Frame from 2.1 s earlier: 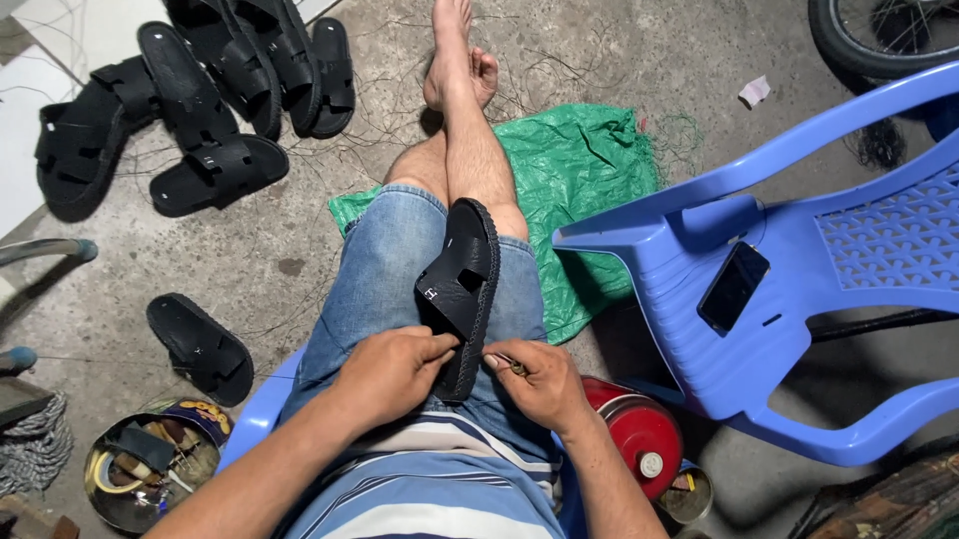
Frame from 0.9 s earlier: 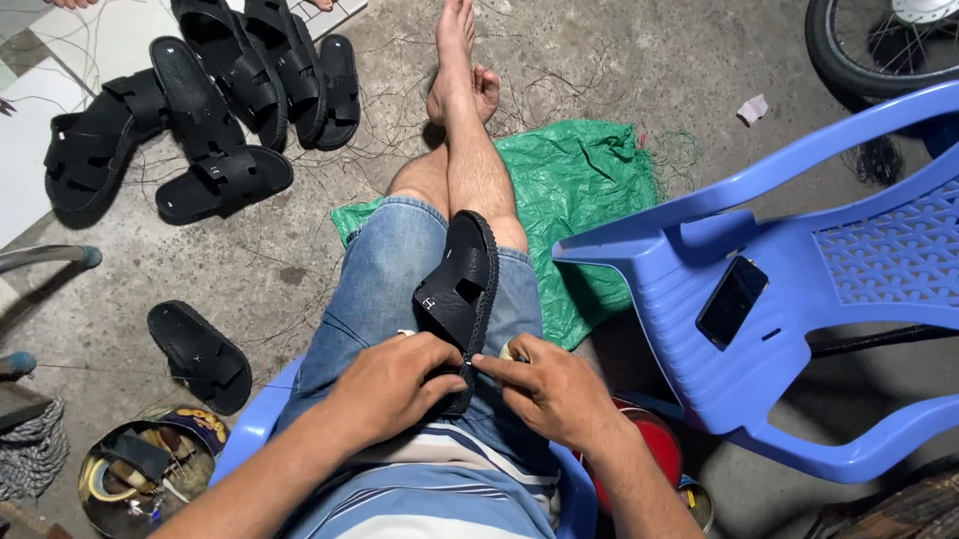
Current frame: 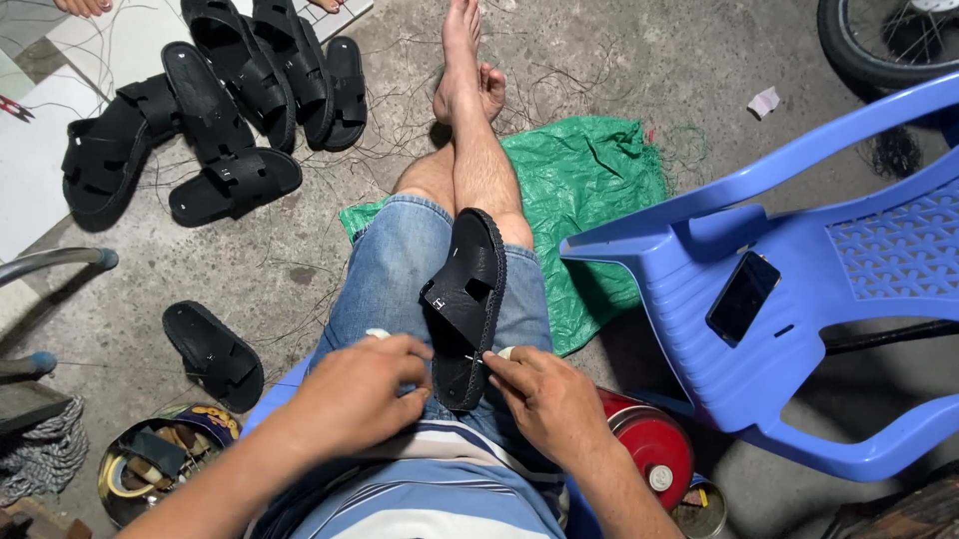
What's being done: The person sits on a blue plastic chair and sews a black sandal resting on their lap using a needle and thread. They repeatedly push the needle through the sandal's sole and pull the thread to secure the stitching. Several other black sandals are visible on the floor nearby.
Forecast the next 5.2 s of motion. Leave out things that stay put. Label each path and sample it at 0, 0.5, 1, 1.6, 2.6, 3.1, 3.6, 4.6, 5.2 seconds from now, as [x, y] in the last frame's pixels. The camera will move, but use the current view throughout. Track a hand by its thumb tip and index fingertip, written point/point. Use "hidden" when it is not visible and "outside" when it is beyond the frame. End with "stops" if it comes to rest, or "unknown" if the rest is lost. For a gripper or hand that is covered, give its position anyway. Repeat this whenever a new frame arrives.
small stitching awl: [496, 355] [495, 359] [532, 382] [486, 368] [520, 364] [526, 377] [532, 343] [505, 352] [496, 349]
thin dark sewing thread: [450, 359] [463, 359] [456, 360] [448, 362] [428, 363] [479, 368] hidden hidden hidden
left hand: [431, 393]/[428, 394] [454, 370]/[462, 348] [451, 369]/[480, 348] [443, 362]/[442, 341] [429, 398]/[452, 387] [455, 381]/[463, 348] [121, 266]/[100, 249] [470, 370]/[471, 363] [464, 371]/[468, 364]
right hand: [492, 381]/[486, 355] [489, 384]/[483, 356] [502, 386]/[504, 357] [471, 363]/[465, 356] [495, 363]/[494, 365] [495, 377]/[506, 386] [532, 372]/[517, 341] [515, 381]/[487, 351] [491, 369]/[488, 346]

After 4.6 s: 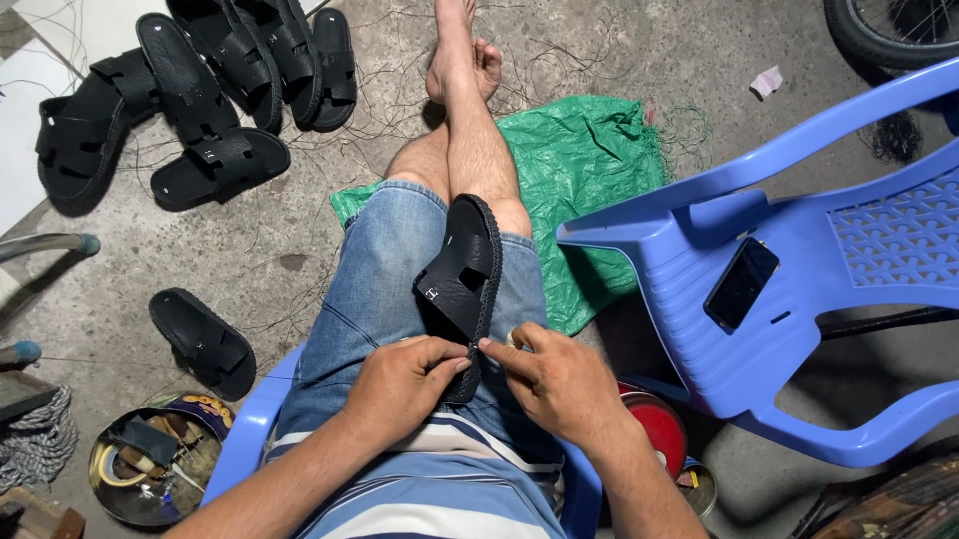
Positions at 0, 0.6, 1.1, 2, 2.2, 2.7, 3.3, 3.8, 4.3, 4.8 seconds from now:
small stitching awl: [502, 343] [493, 339] [495, 341] [511, 345] [501, 342] [501, 342] [490, 341] [495, 340] [494, 344] [527, 364]
thin dark sewing thread: hidden hidden hidden hidden hidden hidden [447, 345] [469, 352] [462, 354] [455, 355]
left hand: [466, 361]/[466, 354] [459, 362]/[464, 354] [458, 358]/[467, 350] [362, 343]/[377, 323] [450, 371]/[457, 342] [470, 360]/[470, 352] [419, 382]/[417, 386] [461, 371]/[468, 366] [456, 364]/[466, 338] [448, 352]/[471, 316]
right hand: [512, 372]/[483, 341] [487, 360]/[484, 337] [487, 365]/[480, 333] [522, 377]/[492, 348] [514, 372]/[481, 344] [504, 376]/[486, 341] [487, 366]/[481, 338] [488, 367]/[481, 339] [491, 375]/[477, 345] [496, 366]/[493, 351]

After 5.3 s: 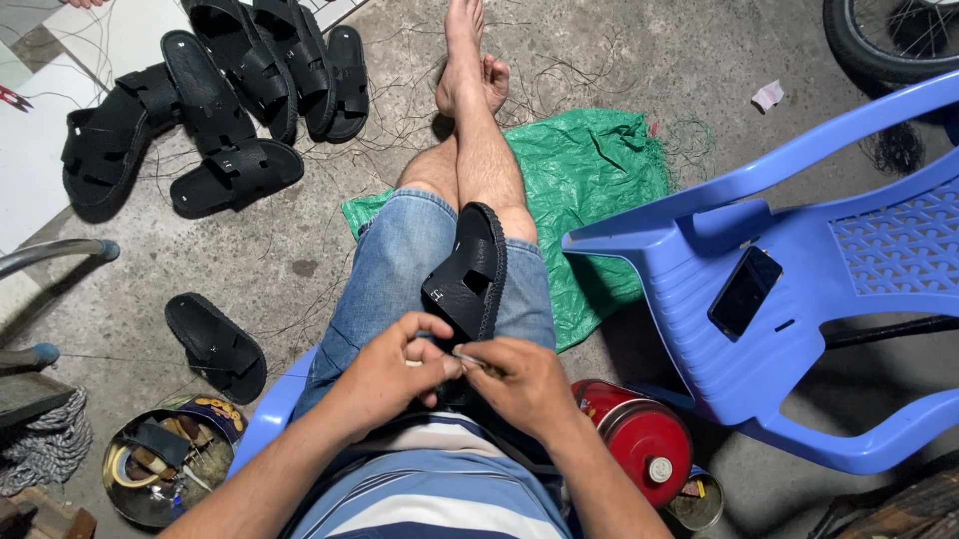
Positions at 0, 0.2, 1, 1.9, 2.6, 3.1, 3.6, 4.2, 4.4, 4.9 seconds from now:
small stitching awl: [484, 367] [635, 307] [528, 354] [547, 312] [511, 337] [503, 332] stops
thin dark sewing thread: [457, 358] [461, 337] hidden hidden hidden hidden hidden hidden hidden hidden
left hand: [450, 366]/[449, 335] [438, 337]/[448, 327] [448, 391]/[457, 392] [240, 286]/[268, 297] [475, 361]/[477, 351] [477, 351]/[481, 341] [467, 366]/[469, 358] [456, 347]/[446, 332] [462, 358]/[468, 335] [460, 355]/[466, 331]
right hand: [470, 365]/[463, 350] [653, 281]/[654, 298] [502, 351]/[499, 349] [549, 344]/[528, 313] [520, 365]/[493, 344] [503, 354]/[491, 341] [494, 361]/[486, 333] [497, 364]/[487, 334] [495, 367]/[485, 335] [493, 363]/[486, 342]

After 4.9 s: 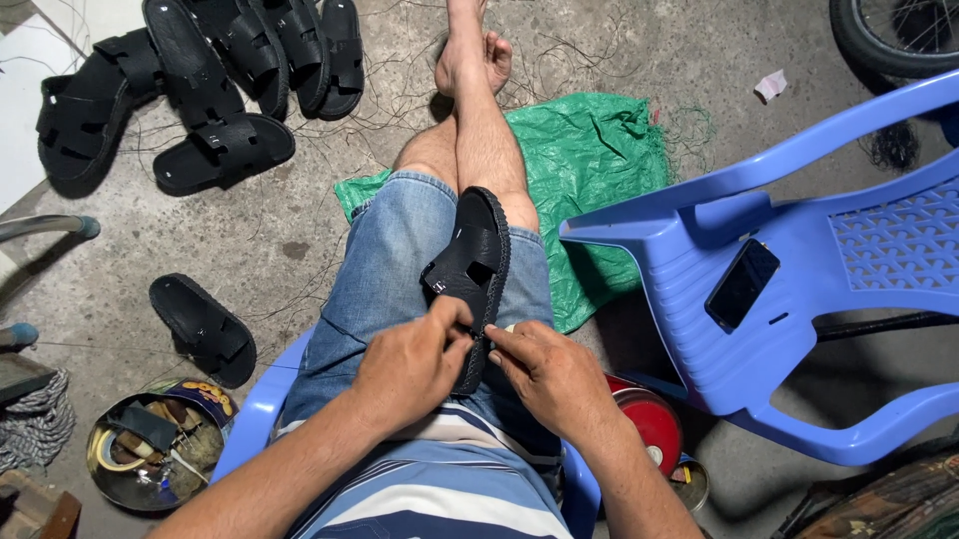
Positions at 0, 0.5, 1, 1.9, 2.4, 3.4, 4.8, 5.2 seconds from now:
black slide sandal: [468, 284] [467, 292] [466, 288] [467, 291] [469, 293] [466, 299] [466, 316] [462, 305]
small stitching awl: [503, 329] [530, 351] [529, 346] [524, 341] [533, 342] [557, 293] [512, 384] [524, 372]
thin dark sewing thread: hidden hidden [463, 343] [453, 342] [490, 342] [454, 339] hidden hidden
left hand: [461, 346]/[467, 322] [468, 334]/[488, 302] [445, 364]/[447, 334] [428, 361]/[431, 361] [471, 360]/[453, 318] [333, 313]/[328, 280] [450, 367]/[455, 350] [474, 373]/[459, 326]
right hand: [494, 354]/[487, 333] [549, 384]/[531, 334] [505, 351]/[490, 346] [499, 339]/[499, 320] [505, 342]/[500, 335] [531, 283]/[540, 244] [479, 381]/[488, 335] [496, 370]/[495, 329]

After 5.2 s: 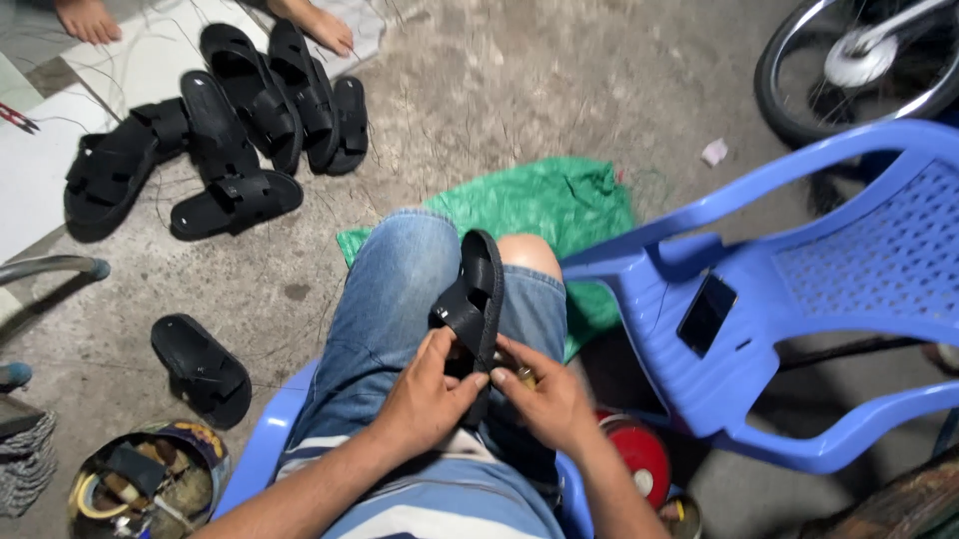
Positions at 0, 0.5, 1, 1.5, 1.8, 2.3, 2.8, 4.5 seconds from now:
black slide sandal: [469, 317] [479, 313] [482, 309] [486, 304] [484, 311] [488, 305] [483, 306] [482, 311]
small stitching awl: [524, 374] [533, 344] [521, 343] [514, 345] [519, 343] [516, 344] [516, 342] [668, 379]
left hand: [481, 375]/[467, 335] [485, 378]/[477, 336] [487, 377]/[481, 338] [492, 377]/[492, 340] [470, 372]/[468, 348] [481, 366]/[490, 365] [474, 366]/[487, 345] [455, 371]/[465, 351]
right hand: [500, 372]/[498, 338] [534, 374]/[514, 339] [528, 373]/[499, 344] [515, 373]/[503, 349] [515, 369]/[502, 345] [517, 365]/[500, 344] [514, 372]/[499, 345] [649, 363]/[654, 344]

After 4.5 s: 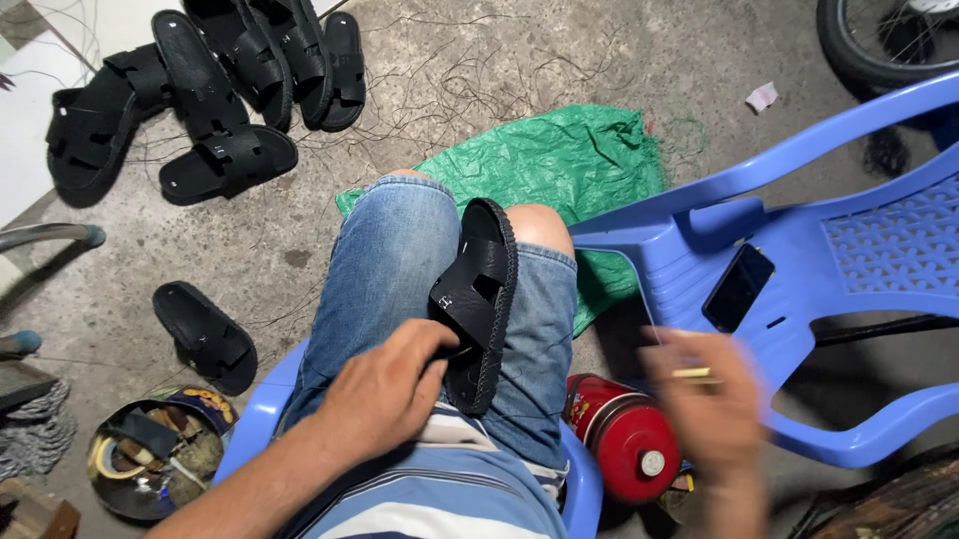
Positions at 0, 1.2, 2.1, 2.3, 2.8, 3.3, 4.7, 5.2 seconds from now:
small stitching awl: [689, 374] [550, 441] [523, 335] [527, 337] [533, 328] [525, 333] [580, 356] [534, 375]
left hand: [443, 370]/[456, 346] [302, 352]/[330, 347] [473, 375]/[470, 326] [477, 375]/[480, 327] [499, 361]/[501, 330] [481, 369]/[484, 341] [461, 379]/[490, 340] [483, 374]/[486, 366]
right hand: [668, 355]/[676, 335] [535, 441]/[523, 420] [535, 367]/[498, 340] [540, 370]/[502, 339] [537, 350]/[515, 332] [516, 357]/[507, 336] [594, 390]/[555, 346] [512, 381]/[508, 368]

